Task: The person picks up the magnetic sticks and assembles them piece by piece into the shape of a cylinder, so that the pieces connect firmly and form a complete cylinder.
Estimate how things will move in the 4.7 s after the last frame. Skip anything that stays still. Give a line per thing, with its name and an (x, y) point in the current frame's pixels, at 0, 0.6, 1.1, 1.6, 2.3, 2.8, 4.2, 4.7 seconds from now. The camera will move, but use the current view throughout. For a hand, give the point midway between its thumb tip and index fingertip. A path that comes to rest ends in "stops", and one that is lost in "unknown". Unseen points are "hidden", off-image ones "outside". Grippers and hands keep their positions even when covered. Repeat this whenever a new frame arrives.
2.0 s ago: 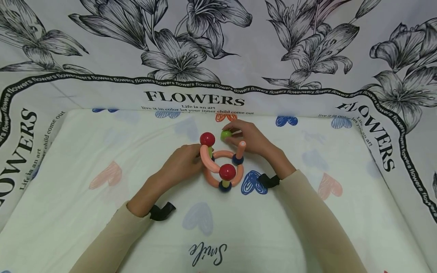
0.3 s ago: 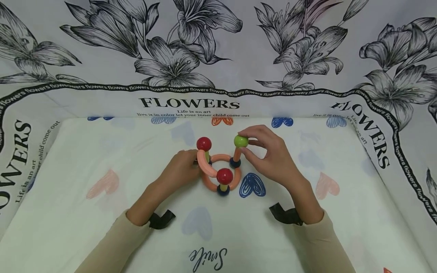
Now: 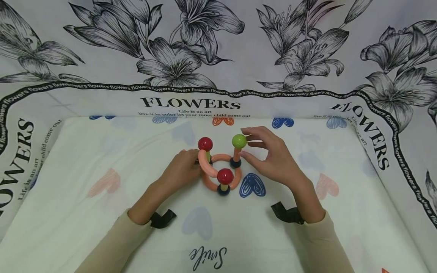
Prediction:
green magnetic ball: (239, 141) (239, 141) (242, 143) (242, 142) (242, 141) (242, 141) (233, 131) (228, 128)
left hand: (201, 165) (203, 164) (204, 164) (203, 164) (201, 163) (201, 164) (203, 172) (205, 176)
right hand: (236, 144) (231, 149) (232, 156) (231, 158) (234, 159) (224, 186) (229, 183) (233, 174)

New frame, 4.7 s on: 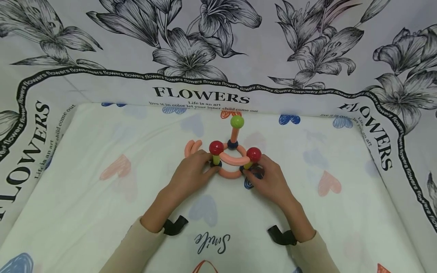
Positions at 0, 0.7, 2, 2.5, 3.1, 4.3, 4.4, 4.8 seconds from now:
left hand: (213, 167) (214, 166) (183, 142) (184, 143) (186, 144) (182, 139) (184, 137) (187, 133)

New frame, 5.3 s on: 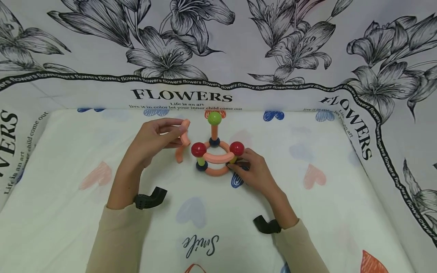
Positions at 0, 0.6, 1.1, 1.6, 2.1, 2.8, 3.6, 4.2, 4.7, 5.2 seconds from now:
green magnetic ball: (214, 118) (214, 118) (214, 118) (214, 118) (214, 118) (214, 118) (208, 122) (206, 123) (205, 127) (204, 131)
curved pink magnetic stick: (184, 133) (191, 133) (196, 132) (196, 131) (198, 129) (198, 130) (196, 136) (195, 137) (199, 146) (201, 151)
left hand: (182, 123) (188, 125) (191, 126) (193, 124) (193, 122) (200, 145) (204, 144) (206, 144) (206, 148) (205, 152)
right hand: (227, 163) (225, 163) (225, 163) (224, 163) (225, 162) (225, 163) (225, 162) (228, 161) (233, 157) (237, 155)

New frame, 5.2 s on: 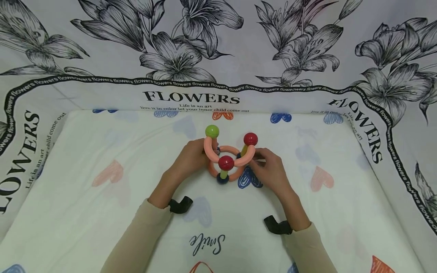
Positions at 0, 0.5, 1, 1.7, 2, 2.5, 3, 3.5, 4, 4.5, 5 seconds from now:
green magnetic ball: (212, 132) (212, 135) (211, 135) (212, 136) (210, 138) (213, 142) (223, 147) (233, 150) stops
magnetic stick and ball structure: (227, 158) (228, 159) (228, 159) (229, 160) (230, 158) (231, 153) (236, 147) (240, 145) stops
curved pink magnetic stick: (209, 151) (210, 154) (210, 154) (211, 156) (216, 158) (226, 158) (244, 153) (253, 150) stops
left hand: (212, 152) (211, 155) (211, 155) (212, 156) (208, 157) (210, 160) (218, 165) (224, 166) (216, 157) (200, 145) (192, 140)
right hand: (244, 156) (245, 165) (221, 181) (221, 182) (225, 177) (234, 170) (244, 156) (248, 148) stops

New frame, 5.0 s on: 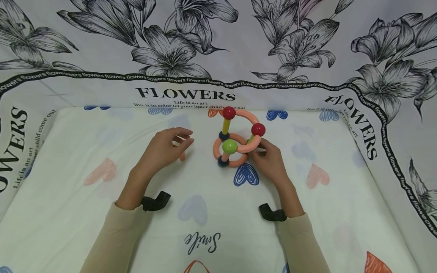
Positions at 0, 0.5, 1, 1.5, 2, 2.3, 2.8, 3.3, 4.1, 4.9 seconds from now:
curved pink magnetic stick: (182, 154) (182, 154) (181, 152) (180, 151) (179, 148) (181, 145) (183, 148) (188, 142) (212, 128) (219, 126)
left hand: (186, 138) (180, 137) (179, 144) (179, 151) (179, 150) (179, 145) (183, 146) (185, 143) (202, 127) (208, 126)

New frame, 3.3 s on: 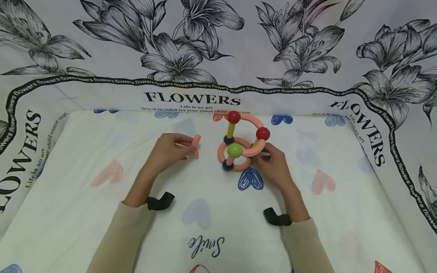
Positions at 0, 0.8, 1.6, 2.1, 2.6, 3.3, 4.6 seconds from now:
curved pink magnetic stick: (195, 146) (213, 133) (221, 132) stops
left hand: (191, 146) (208, 130) (214, 129) stops
right hand: (248, 150) (248, 149) (248, 149) (246, 149) (248, 150) (254, 154) (224, 157)

